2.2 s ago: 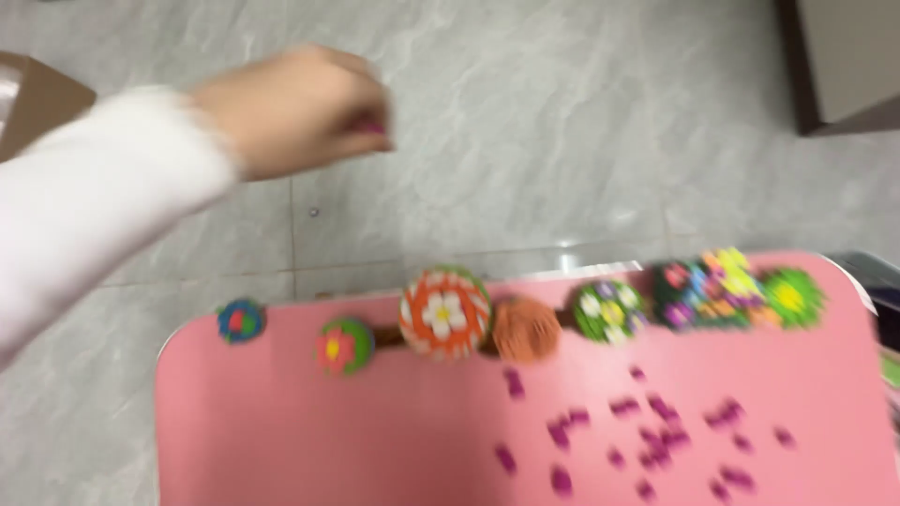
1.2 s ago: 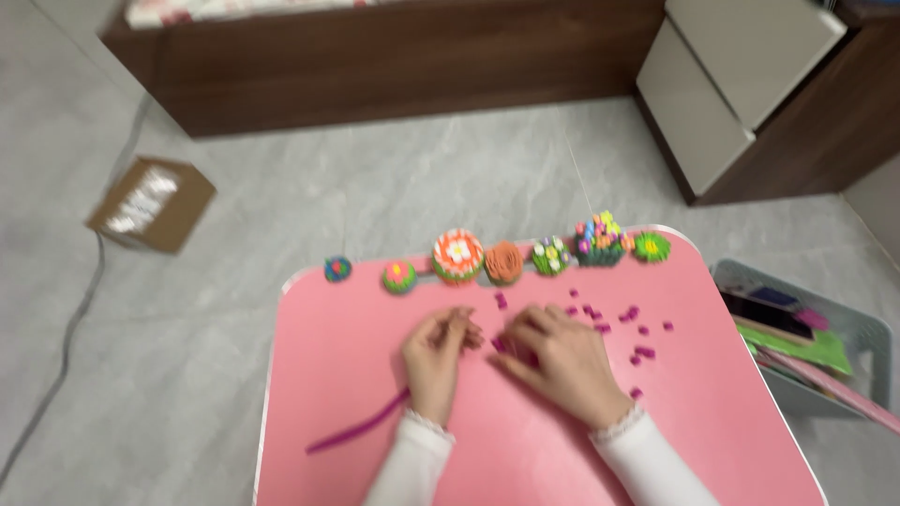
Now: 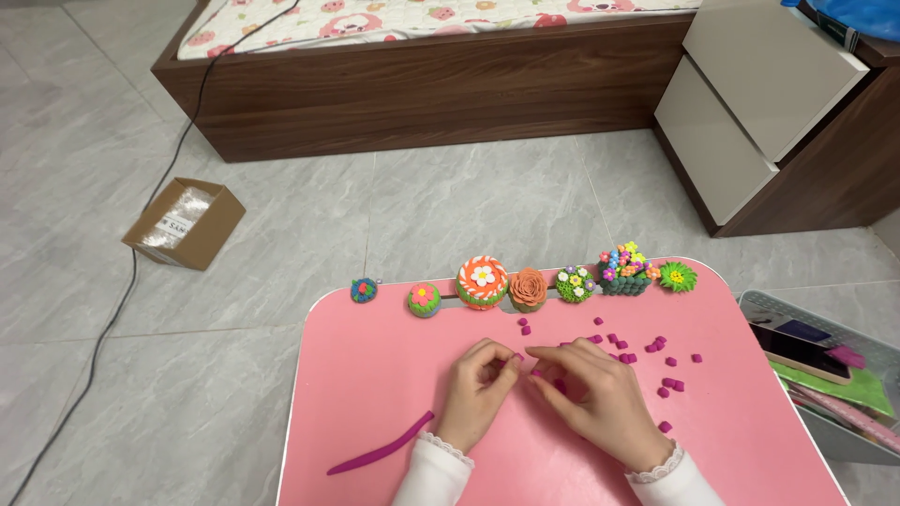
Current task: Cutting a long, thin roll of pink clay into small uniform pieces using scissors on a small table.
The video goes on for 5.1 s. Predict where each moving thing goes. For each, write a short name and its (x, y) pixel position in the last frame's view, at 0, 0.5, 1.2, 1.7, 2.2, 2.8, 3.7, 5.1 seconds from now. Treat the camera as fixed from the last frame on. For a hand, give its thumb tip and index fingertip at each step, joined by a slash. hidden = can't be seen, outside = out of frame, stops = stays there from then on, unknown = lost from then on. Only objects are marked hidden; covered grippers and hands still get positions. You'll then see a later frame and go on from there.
small magenta clay piece: hidden hidden (539, 350) hidden hidden (580, 328) (579, 327) hidden
left hand: (518, 367)/(520, 372) (517, 369)/(520, 374) (533, 372)/(544, 362) (513, 358)/(520, 357) (502, 354)/(502, 350) (483, 334)/(493, 330) (494, 341)/(502, 332) (506, 350)/(505, 337)
right hand: (539, 387)/(529, 361) (526, 400)/(529, 388) (552, 374)/(541, 344) (553, 368)/(544, 358) (557, 363)/(550, 357) (589, 323)/(569, 316) (589, 330)/(567, 316) (566, 351)/(559, 333)

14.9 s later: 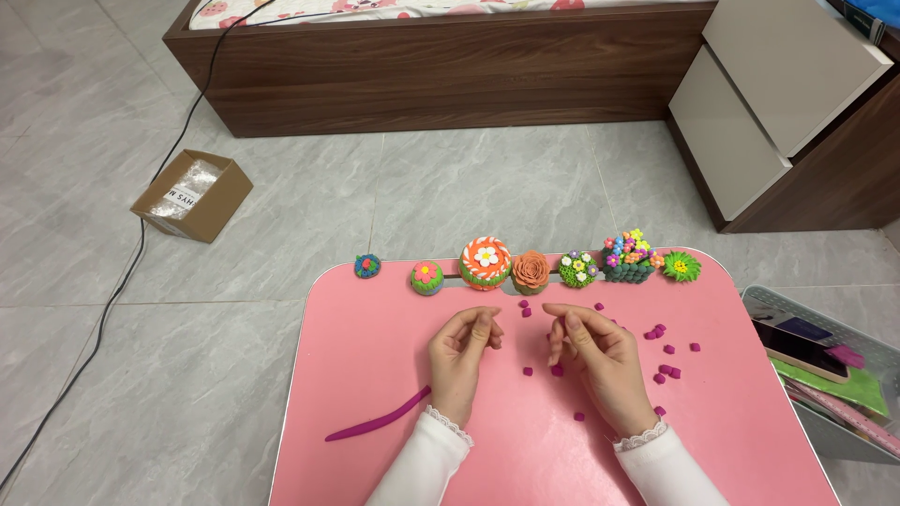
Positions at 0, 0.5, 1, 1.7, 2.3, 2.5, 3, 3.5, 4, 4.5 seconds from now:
small magenta clay piece: hidden hidden (506, 317) (502, 319) (499, 322) (490, 324) (488, 319) (485, 319) (486, 321) hidden
right hand: (571, 322)/(548, 309) (574, 318)/(549, 309) (557, 334)/(548, 316) (566, 324)/(549, 310) (558, 335)/(556, 324) (571, 321)/(550, 317) (574, 320)/(555, 322) (573, 322)/(555, 322) (573, 323)/(554, 325) (566, 326)/(553, 330)

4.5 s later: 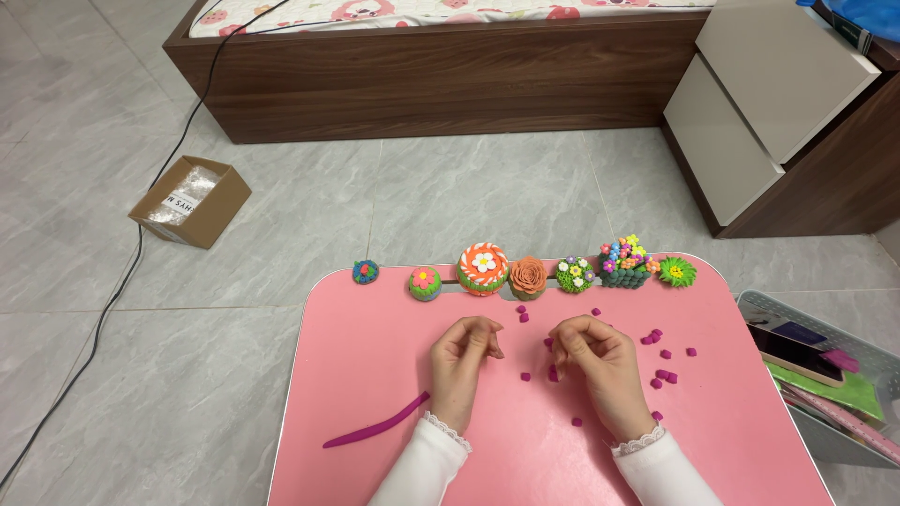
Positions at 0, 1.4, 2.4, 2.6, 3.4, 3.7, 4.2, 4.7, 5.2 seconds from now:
small magenta clay piece: hidden (558, 337) (506, 329) (510, 329) (525, 329) (526, 319) (531, 322) stops
left hand: (484, 324)/(500, 330) (466, 317)/(469, 305) (492, 326)/(488, 315) (478, 317)/(489, 315) (485, 324)/(483, 315) (479, 324)/(481, 310) (486, 324)/(484, 313) (487, 325)/(487, 317) (494, 329)/(492, 322)
right hand: (565, 333)/(552, 336) (550, 344)/(552, 329) (510, 331)/(500, 318) (514, 327)/(511, 318) (530, 339)/(527, 324) (534, 332)/(528, 315) (533, 333)/(533, 315) (534, 334)/(531, 318) (532, 337)/(528, 322)

